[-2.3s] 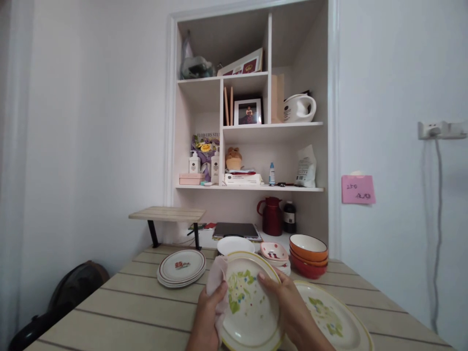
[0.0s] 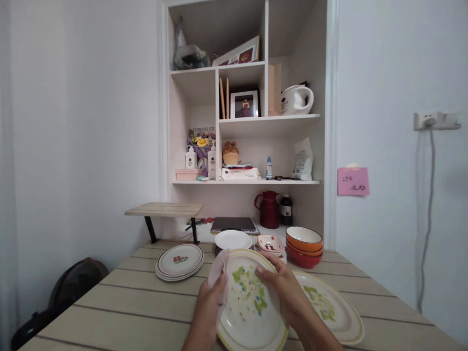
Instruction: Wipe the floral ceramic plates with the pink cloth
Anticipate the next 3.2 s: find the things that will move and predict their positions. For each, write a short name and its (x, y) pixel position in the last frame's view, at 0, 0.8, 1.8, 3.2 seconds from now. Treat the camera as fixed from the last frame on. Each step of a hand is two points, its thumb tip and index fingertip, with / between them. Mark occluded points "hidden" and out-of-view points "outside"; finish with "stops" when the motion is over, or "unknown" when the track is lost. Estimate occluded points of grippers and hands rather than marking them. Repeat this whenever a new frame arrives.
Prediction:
round floral plate with yellow rim: (250, 300) (242, 275) (258, 311) (242, 279)
pink cloth: (218, 270) (216, 277) (227, 280) (218, 283)
left hand: (228, 274)/(231, 270) (233, 277)/(239, 270) (235, 291)/(237, 282) (228, 276)/(239, 273)
right hand: (258, 269)/(255, 254) (259, 265)/(267, 256) (263, 278)/(252, 262) (258, 264)/(259, 251)

